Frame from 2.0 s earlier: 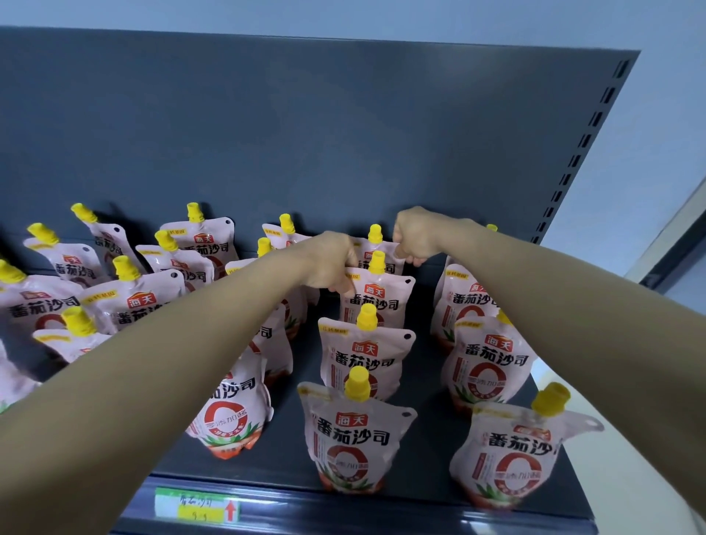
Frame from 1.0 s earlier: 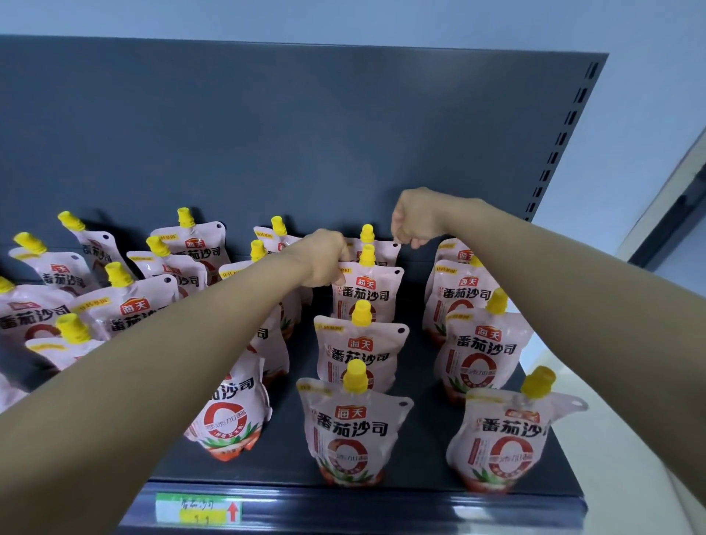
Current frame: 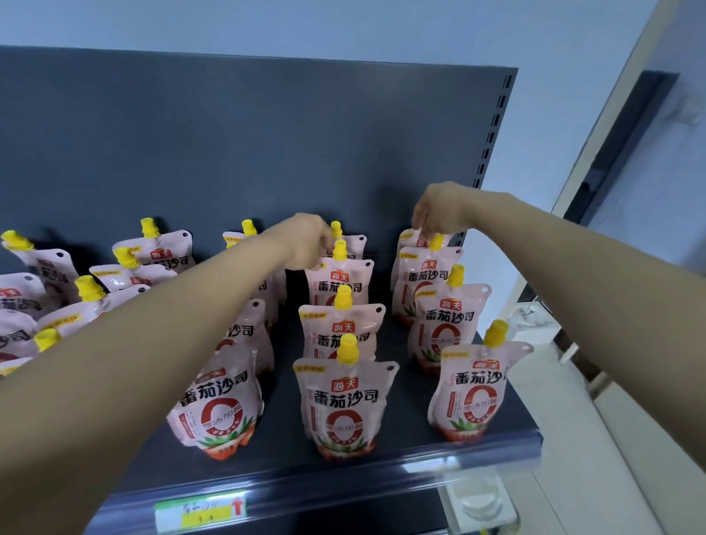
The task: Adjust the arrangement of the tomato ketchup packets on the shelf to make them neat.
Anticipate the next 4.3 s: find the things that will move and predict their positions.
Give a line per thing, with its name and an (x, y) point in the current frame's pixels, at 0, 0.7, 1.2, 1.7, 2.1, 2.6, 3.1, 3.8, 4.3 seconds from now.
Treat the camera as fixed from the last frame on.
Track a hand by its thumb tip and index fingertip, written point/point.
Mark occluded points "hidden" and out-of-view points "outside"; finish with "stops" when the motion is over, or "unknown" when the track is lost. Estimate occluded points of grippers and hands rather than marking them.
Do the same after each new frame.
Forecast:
pink ketchup pouch with yellow cap: (447, 322) (447, 322) (447, 322) (452, 325) (456, 331) (434, 357) stops
pink ketchup pouch with yellow cap: (475, 389) (475, 389) (475, 389) (475, 389) (475, 389) (475, 389) (474, 390) (462, 409) (462, 409)
pink ketchup pouch with yellow cap: (54, 378) (54, 378) (54, 378) (54, 378) (54, 378) (54, 378) (54, 378) (54, 378) (76, 416)
left hand: (316, 262)/(329, 250) (325, 272)/(321, 264) (332, 247)/(338, 237) (368, 321)/(366, 303) (355, 305)/(361, 299) (374, 278)/(368, 274) (364, 378)/(370, 366) (147, 355)/(160, 333) (75, 369)/(96, 366)
right hand: (421, 233)/(415, 226) (433, 260)/(434, 248) (439, 243)/(436, 231) (450, 297)/(441, 290) (455, 303)/(444, 292) (453, 274)/(453, 271) (488, 366)/(476, 347) (255, 312)/(264, 300) (215, 374)/(229, 357)

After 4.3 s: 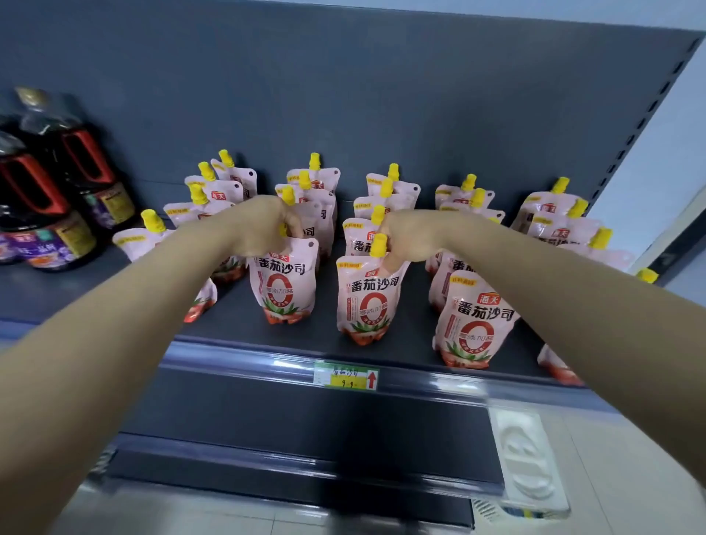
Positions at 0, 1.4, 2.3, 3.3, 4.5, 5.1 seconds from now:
pink ketchup pouch with yellow cap: (366, 237) (386, 239) (378, 248) (381, 251) (376, 259) (376, 259)
pink ketchup pouch with yellow cap: (381, 207) (381, 207) (389, 213) (388, 216) (383, 220) (380, 223)
pink ketchup pouch with yellow cap: (394, 189) (394, 189) (394, 189) (394, 189) (386, 194) (382, 197)
pink ketchup pouch with yellow cap: (284, 281) (276, 307) stops
left hand: (286, 248)/(300, 248) (365, 278)/(356, 278) (360, 232)/(352, 233) (366, 246)/(357, 244) (372, 209)/(359, 199) (316, 177)/(315, 166)
right hand: (378, 274)/(390, 263) (393, 230)/(396, 226) (389, 202)/(411, 201) (399, 211)/(399, 206) (396, 195)/(404, 188) (368, 144)/(381, 142)

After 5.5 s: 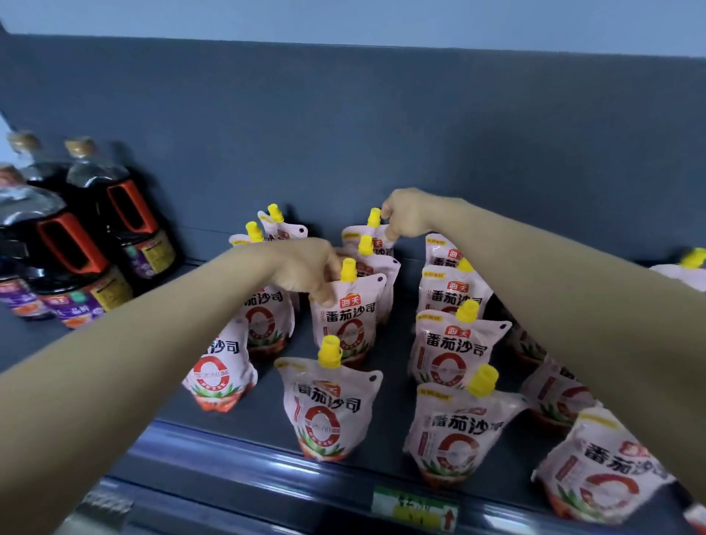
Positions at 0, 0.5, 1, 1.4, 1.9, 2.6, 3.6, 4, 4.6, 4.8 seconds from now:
pink ketchup pouch with yellow cap: (346, 315) (344, 324) (344, 324) (344, 324) (344, 324) (344, 324) (344, 324) (363, 317) (350, 321) (327, 328)
pink ketchup pouch with yellow cap: (375, 272) (375, 272) (364, 274) (357, 272) (356, 273) (356, 272) (338, 278) stops
left hand: (332, 303)/(329, 299) (331, 279)/(340, 281) (347, 258)/(342, 259) (341, 262)/(341, 257) (341, 258)/(341, 257) (340, 259)/(338, 258) (334, 249)/(340, 248) (317, 385)/(313, 374) (308, 374)/(283, 380) (279, 340)/(299, 335)
right hand: (389, 234)/(394, 224) (387, 223)/(392, 222) (372, 224)/(381, 222) (370, 220)/(381, 219) (375, 220)/(387, 222) (372, 221)/(383, 214) (360, 258)/(365, 260) (359, 308)/(372, 307) (362, 310)/(363, 302) (361, 302)/(359, 295)

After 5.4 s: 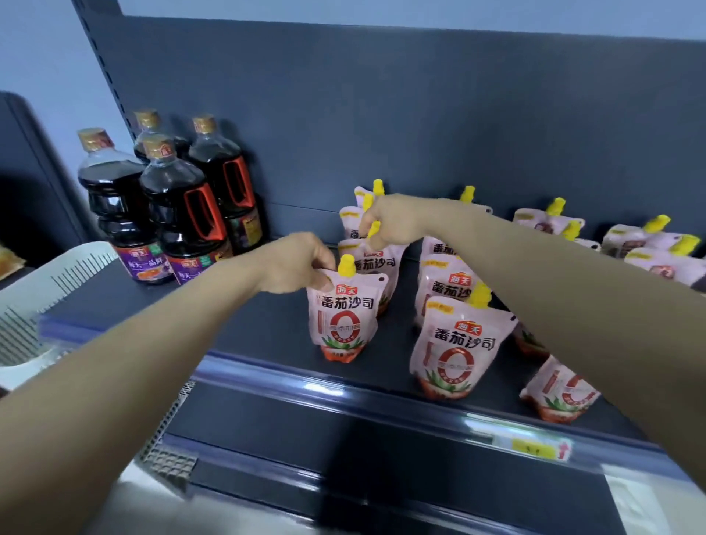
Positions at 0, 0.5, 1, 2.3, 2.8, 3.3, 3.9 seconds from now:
pink ketchup pouch with yellow cap: (344, 313) (335, 328) stops
pink ketchup pouch with yellow cap: (374, 266) (369, 268) (359, 264) (352, 265) stops
left hand: (329, 290)/(322, 289) (320, 298)/(319, 293) (309, 299)/(312, 294) (354, 216)/(353, 218) (345, 218)/(348, 216) (352, 221)/(347, 222) (350, 186)/(351, 181)
right hand: (362, 245)/(363, 235) (364, 248)/(362, 231) (351, 247)/(355, 234) (395, 207)/(400, 206) (387, 197)/(384, 201) (396, 190)/(395, 188) (410, 172)/(413, 168)

